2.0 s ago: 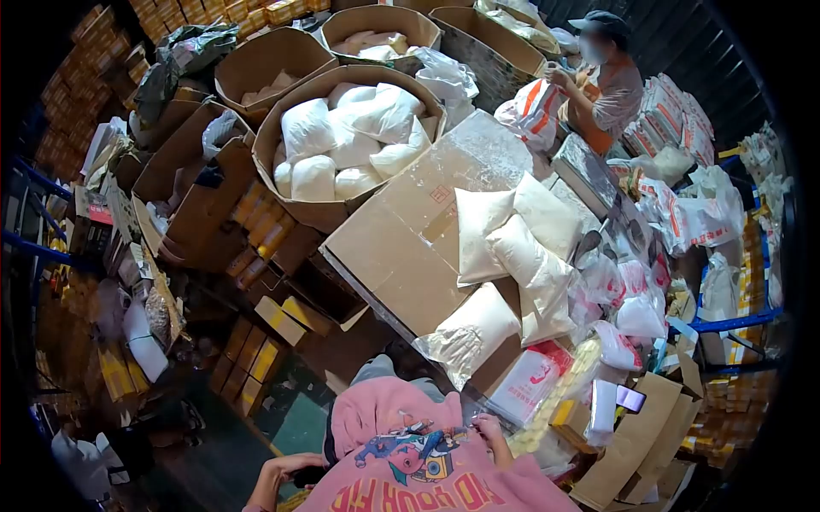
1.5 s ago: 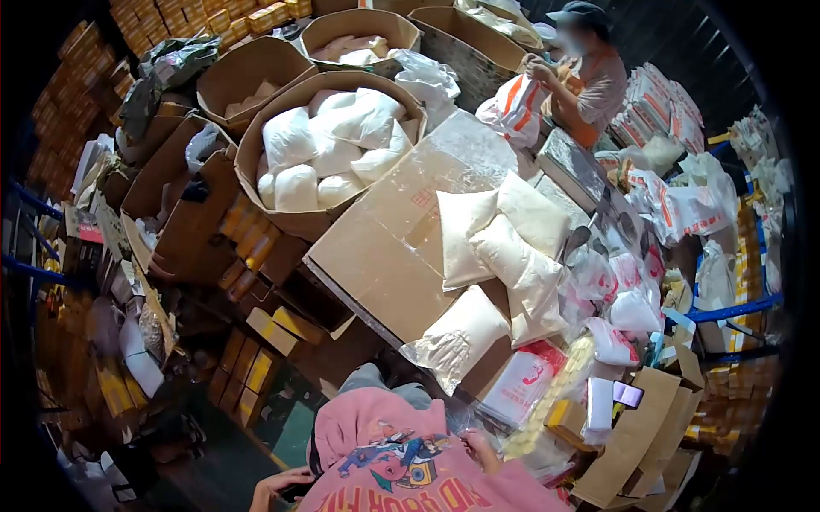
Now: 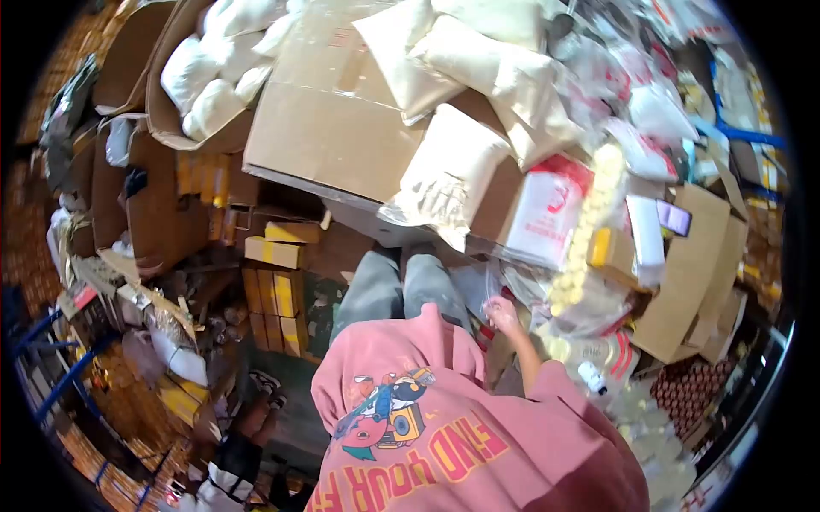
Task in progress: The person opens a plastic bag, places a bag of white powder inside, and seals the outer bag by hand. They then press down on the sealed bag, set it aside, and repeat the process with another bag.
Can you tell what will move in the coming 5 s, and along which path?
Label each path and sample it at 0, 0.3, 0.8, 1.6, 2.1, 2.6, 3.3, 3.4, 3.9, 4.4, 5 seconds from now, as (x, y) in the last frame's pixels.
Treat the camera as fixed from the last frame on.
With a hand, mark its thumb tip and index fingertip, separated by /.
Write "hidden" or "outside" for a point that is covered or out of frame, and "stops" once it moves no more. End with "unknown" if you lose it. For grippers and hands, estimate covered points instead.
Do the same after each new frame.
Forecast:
bag of white powder: (447, 174) (447, 174) (447, 174) (447, 174) (447, 174) (447, 174) (449, 175) (452, 176) (456, 161) (460, 159) (477, 136)
clear zip bag with label: (478, 284) (489, 287) (494, 289) (450, 300) (435, 267) (416, 250) (421, 242) (421, 248) (432, 214) (443, 207) (470, 153)
left hand: (274, 407)/(277, 395) (297, 413)/(300, 401) (314, 429)/(315, 418) (365, 328)/(374, 304) (395, 250)/(392, 250) (393, 212)/(391, 216) (387, 212)/(395, 215) (398, 219)/(392, 222) (414, 186)/(405, 192) (420, 175)/(416, 182) (453, 129)/(447, 116)
right hand: (485, 308)/(485, 308) (501, 312)/(502, 305) (508, 322)/(508, 315) (470, 323)/(466, 321) (475, 271)/(478, 271) (464, 231)/(464, 236) (469, 230)/(466, 230) (477, 232)/(464, 227) (485, 212)/(488, 215) (487, 198)/(486, 191) (520, 150)/(518, 151)

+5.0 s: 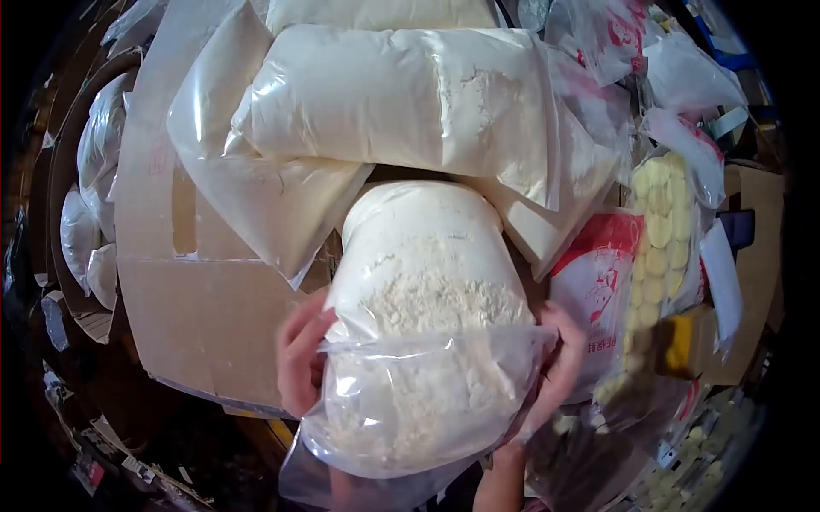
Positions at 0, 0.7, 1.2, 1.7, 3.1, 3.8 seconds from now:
bag of white powder: (427, 320) (421, 377) (416, 422) (420, 418) (418, 430) (362, 451)
clear zip bag with label: (416, 410) (419, 447) (414, 463) (415, 456) (424, 454) (358, 487)
left hand: (357, 332)/(328, 309) (347, 386)/(339, 387) (347, 403)/(338, 408) (362, 404)/(373, 420) (374, 470)/(343, 437) outside/(271, 496)
right hand: (552, 330)/(542, 314) (491, 376)/(481, 368) (471, 405)/(475, 389) (476, 407)/(458, 417) (466, 438)/(459, 410) (442, 444)/(451, 428)

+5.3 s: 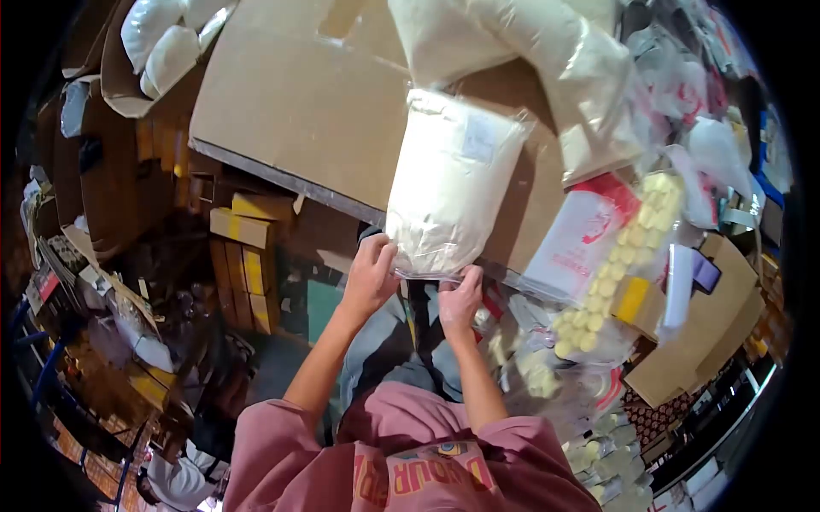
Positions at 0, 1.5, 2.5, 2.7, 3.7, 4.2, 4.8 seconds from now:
bag of white powder: (451, 183) (440, 183) (434, 186) (434, 189) (432, 196) (434, 201) (441, 198)
clear zip bag with label: (451, 188) (438, 192) (431, 194) (431, 197) (430, 204) (432, 208) (440, 206)
left hand: (394, 269)/(393, 248) (415, 263)/(413, 261) (457, 282)/(454, 272) (458, 280)/(457, 271) (462, 274)/(458, 269) (453, 272)/(450, 265) (444, 266)/(440, 261)
right hand: (451, 278)/(465, 271) (463, 276)/(477, 273) (478, 271)/(473, 273) (478, 271)/(473, 273) (471, 271)/(469, 273) (462, 268)/(461, 269) (459, 268)/(459, 272)

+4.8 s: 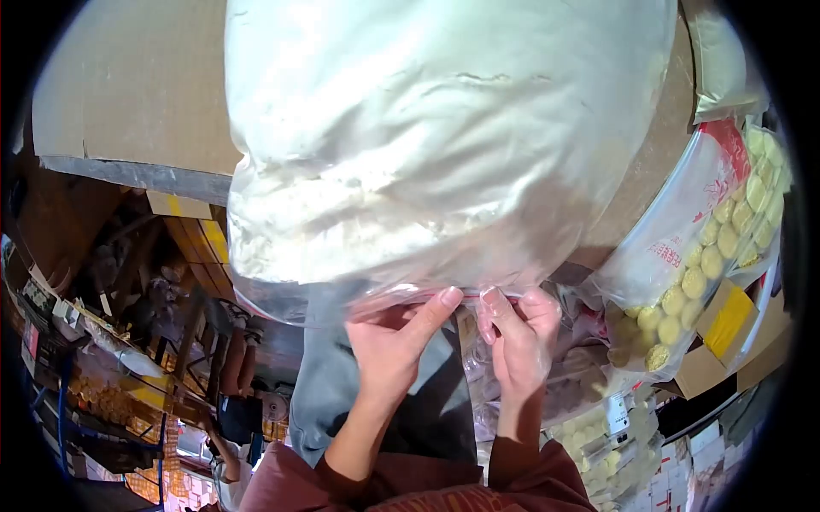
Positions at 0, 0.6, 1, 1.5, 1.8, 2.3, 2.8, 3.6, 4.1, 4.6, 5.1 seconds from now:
bag of white powder: (436, 122) (449, 113) (448, 105) (434, 80) (431, 79) (433, 76) (450, 89) (462, 54) (448, 52) (428, 63) (729, 118)
clear zip bag with label: (436, 141) (449, 133) (447, 123) (433, 98) (428, 97) (431, 95) (446, 105) (460, 73) (448, 70) (422, 74) (721, 155)
left hand: (451, 297)/(442, 281) (450, 300)/(441, 280) (448, 297)/(440, 278) (445, 299)/(431, 280) (430, 294)/(421, 280) (420, 302)/(412, 282) (412, 299)/(408, 279) (323, 295)/(321, 275) (272, 283)/(271, 275) (143, 290)/(155, 283) unknown
right hand: (487, 291)/(487, 300) (473, 295)/(468, 296) (470, 288)/(465, 283) (475, 292)/(464, 292) (471, 292)/(464, 286) (465, 293)/(461, 284) (478, 284)/(469, 282) (477, 291)/(475, 284) (474, 289)/(472, 281) (434, 308)/(423, 311) unknown

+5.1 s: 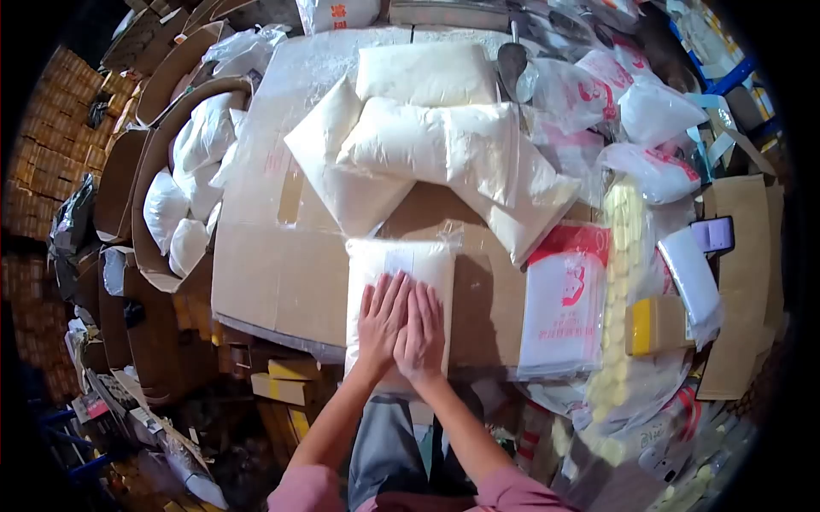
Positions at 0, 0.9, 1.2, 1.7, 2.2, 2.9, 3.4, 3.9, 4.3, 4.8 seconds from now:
bag of white powder: (400, 307) (384, 295) (322, 318) hidden hidden hidden hidden hidden hidden hidden
clear zip bag with label: (400, 311) (384, 299) (322, 318) hidden hidden hidden hidden hidden hidden hidden
left hand: (412, 315)/(407, 282) (362, 321)/(334, 302) (288, 341)/(314, 324) (56, 159)/(62, 155) (255, 354)/(264, 354) (301, 302)/(304, 298) (337, 390)/(337, 389) (320, 396)/(319, 391) (272, 410)/(276, 407) (296, 357)/(304, 342)
right hand: (410, 322)/(415, 293) (407, 325)/(435, 312) (342, 298)/(351, 300) (119, 70)/(130, 70) (502, 440)/(494, 433) (588, 394)/(580, 396) (580, 364)/(582, 361) (583, 353)/(577, 357) (573, 379)/(573, 378) (595, 454)/(602, 447)

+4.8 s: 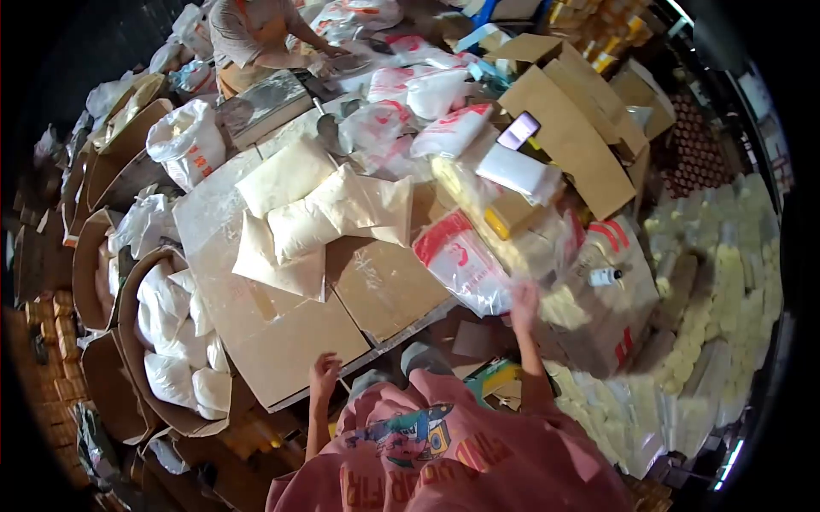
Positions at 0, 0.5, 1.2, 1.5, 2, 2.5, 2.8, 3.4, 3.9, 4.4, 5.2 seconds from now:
empty clear zip bag: (495, 298) (369, 375) (350, 330) (329, 321) (316, 323) (312, 345) (302, 331) (282, 331) (303, 319) (319, 312) (307, 363)
left hand: (338, 363)/(336, 355) (347, 381)/(347, 375) (358, 354)/(357, 350) (355, 352)/(355, 351) (345, 360)/(343, 361) (319, 378)/(317, 382) (313, 374)/(307, 369) (296, 371)/(291, 372) (303, 359)/(302, 358) (317, 364)/(318, 364) (295, 388)/(289, 386)
right hand: (517, 297)/(518, 292) (355, 354)/(355, 351) (350, 350)/(360, 332) (350, 337)/(354, 343) (339, 345)/(345, 352) (322, 361)/(329, 365) (311, 362)/(319, 363) (297, 358)/(305, 360) (306, 351)/(316, 357) (315, 348)/(324, 353) (323, 368)/(333, 377)

